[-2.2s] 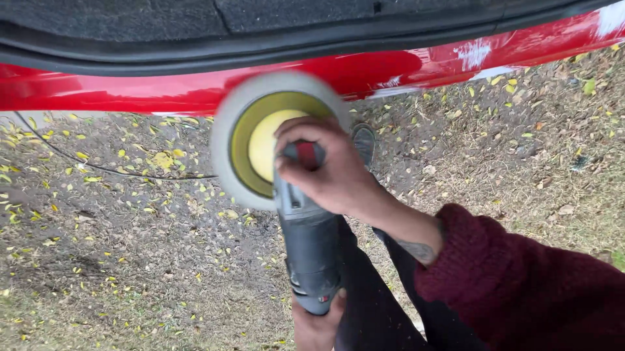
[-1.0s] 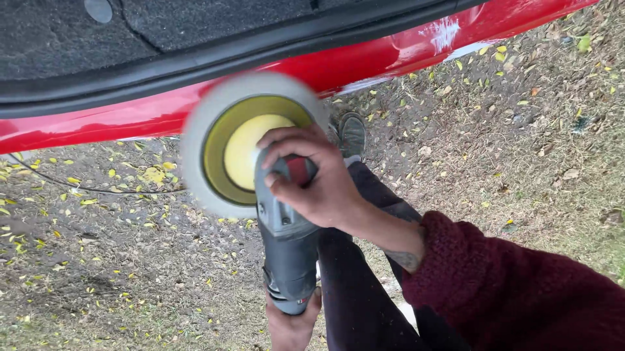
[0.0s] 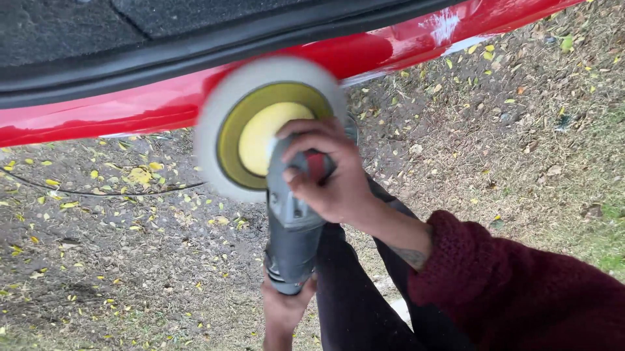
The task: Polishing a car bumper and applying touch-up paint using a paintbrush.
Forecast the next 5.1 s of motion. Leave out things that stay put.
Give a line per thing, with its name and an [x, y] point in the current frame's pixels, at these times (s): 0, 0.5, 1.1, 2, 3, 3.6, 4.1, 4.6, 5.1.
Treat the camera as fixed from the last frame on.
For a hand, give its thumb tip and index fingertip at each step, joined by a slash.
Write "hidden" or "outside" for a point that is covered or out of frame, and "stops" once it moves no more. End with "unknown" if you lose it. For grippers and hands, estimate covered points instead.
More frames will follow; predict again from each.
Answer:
grey electric polisher with yellow and white pad: [288, 183] [294, 190] [339, 166] [384, 151] [353, 164] [175, 209] [231, 197] [259, 183] [151, 219]
left hand: [316, 276]/[291, 253] [332, 284]/[310, 264] [369, 274]/[341, 247] [403, 271]/[376, 247] [367, 272]/[342, 245] [230, 290]/[222, 277] [268, 294]/[254, 270] [287, 287]/[269, 252] [239, 302]/[227, 292]
right hand: [292, 173]/[293, 159] [281, 174]/[281, 160] [341, 131]/[338, 118] [386, 105]/[385, 93] [353, 143]/[351, 132] [145, 212]/[142, 200] [197, 180]/[194, 171] [235, 157]/[230, 145] [71, 212]/[71, 194]

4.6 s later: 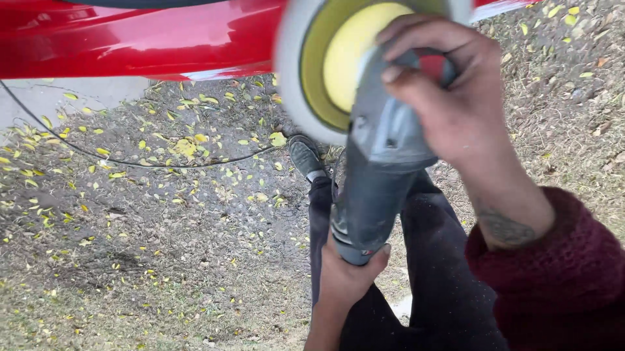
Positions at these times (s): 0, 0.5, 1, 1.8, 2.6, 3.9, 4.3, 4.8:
grey electric polisher with yellow and white pad: [381, 127] [250, 170] [499, 100] [240, 172] [348, 151] [228, 174] [259, 168] [162, 187]
left hand: [388, 251]/[360, 215] [320, 268]/[304, 259] [462, 240]/[423, 197] [308, 267]/[293, 258] [360, 248]/[332, 212] [353, 218]/[345, 208] [371, 228]/[367, 222] [321, 226]/[302, 205]
right hand: [391, 80]/[388, 64] [205, 139]/[207, 118] [560, 16]/[552, 13] [204, 159]/[205, 137] [359, 130]/[352, 111] [142, 200]/[130, 184] [185, 188]/[175, 170] [34, 279]/[5, 272]

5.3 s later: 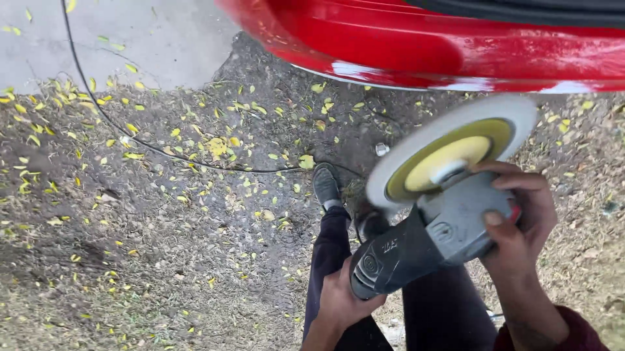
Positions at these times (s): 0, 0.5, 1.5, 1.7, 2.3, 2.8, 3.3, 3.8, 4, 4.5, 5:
grey electric polisher with yellow and white pad: [439, 214] [422, 197] [252, 119] [308, 125] [328, 128] [185, 89] [351, 122] [384, 128] [291, 114] [166, 78] [368, 123]
left hand: [383, 293]/[359, 253] [318, 239]/[320, 194] [142, 166]/[144, 92] [201, 181]/[204, 107] [222, 178]/[230, 111] [43, 153]/[47, 73] [226, 167]/[251, 95] [262, 174]/[284, 105] [167, 167]/[181, 92] [23, 132]/[25, 49] [253, 176]/[272, 107]
right hand: [481, 216]/[490, 192] [470, 193]/[470, 175] [307, 118]/[323, 106] [355, 126]/[368, 113] [371, 127]/[387, 118] [238, 90]/[254, 78] [398, 125]/[413, 113] [430, 126]/[440, 114] [341, 114]/[354, 102] [216, 75]/[233, 65] [414, 120]/[425, 107]

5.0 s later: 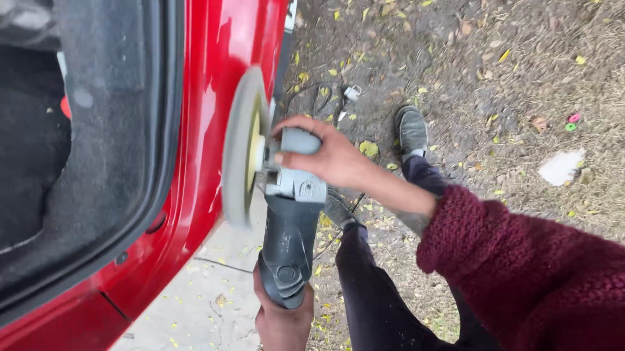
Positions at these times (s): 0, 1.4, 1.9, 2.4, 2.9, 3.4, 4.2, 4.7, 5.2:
grey electric polisher with yellow and white pad: [283, 185] [246, 282] [296, 101] [291, 151] [244, 290] [225, 310] [292, 161] [242, 279] [285, 180]
left hand: [304, 286]/[252, 261] outside/[221, 334] [315, 232]/[257, 205] [303, 258]/[251, 226] outside/[227, 340] outside [306, 261]/[260, 235] outside/[209, 334] [295, 282]/[250, 257]
right hand: [279, 160]/[273, 136] [241, 263]/[239, 243] [291, 68]/[287, 50] [286, 104]/[283, 91] [231, 279]/[231, 257] [216, 299]/[216, 276] [289, 140]/[287, 123] [241, 259]/[242, 243] [285, 150]/[282, 135]

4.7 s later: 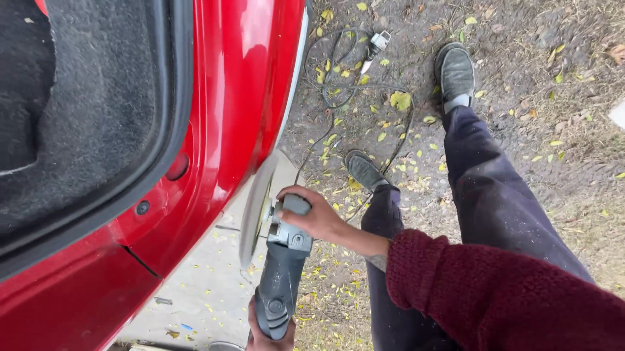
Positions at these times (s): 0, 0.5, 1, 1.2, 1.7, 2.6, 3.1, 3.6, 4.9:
grey electric polisher with yellow and white pad: [280, 239] [330, 115] outside outside [325, 147] outside outside [366, 8] outside
left hand: [290, 319]/[250, 296] [346, 237]/[292, 210] outside [447, 9]/outside [341, 268]/[285, 240] outside outside [397, 161]/[331, 134] outside
right hand: [280, 215]/[279, 198] [334, 68]/[328, 51] outside outside [325, 89]/[320, 71] unknown

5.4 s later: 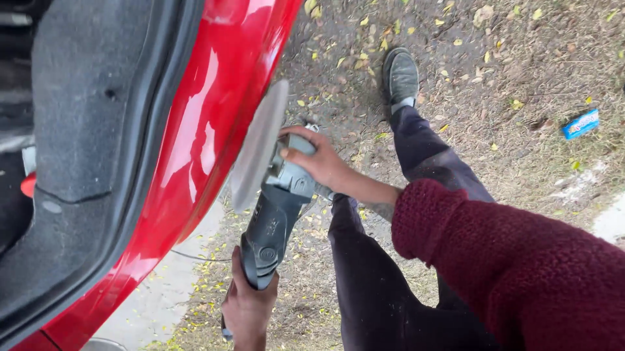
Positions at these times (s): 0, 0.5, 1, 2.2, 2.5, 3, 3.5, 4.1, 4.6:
grey electric polisher with yellow and white pad: [278, 180] [292, 147] outside [281, 168] [362, 0] outside [333, 135] [260, 243] [336, 152]
left hand: [271, 270]/[233, 247] [288, 243]/[246, 217] [406, 65]/[346, 10] [274, 260]/[235, 236] [348, 146]/[300, 108] [469, 114]/[393, 90] [406, 209]/[349, 200] [362, 236]/[337, 240] [450, 167]/[401, 175]
right hand: [283, 155]/[277, 137] [298, 112]/[293, 94] outside [282, 137]/[278, 125] outside outside [323, 117]/[296, 92] [230, 275]/[211, 258] [299, 175]/[278, 156]

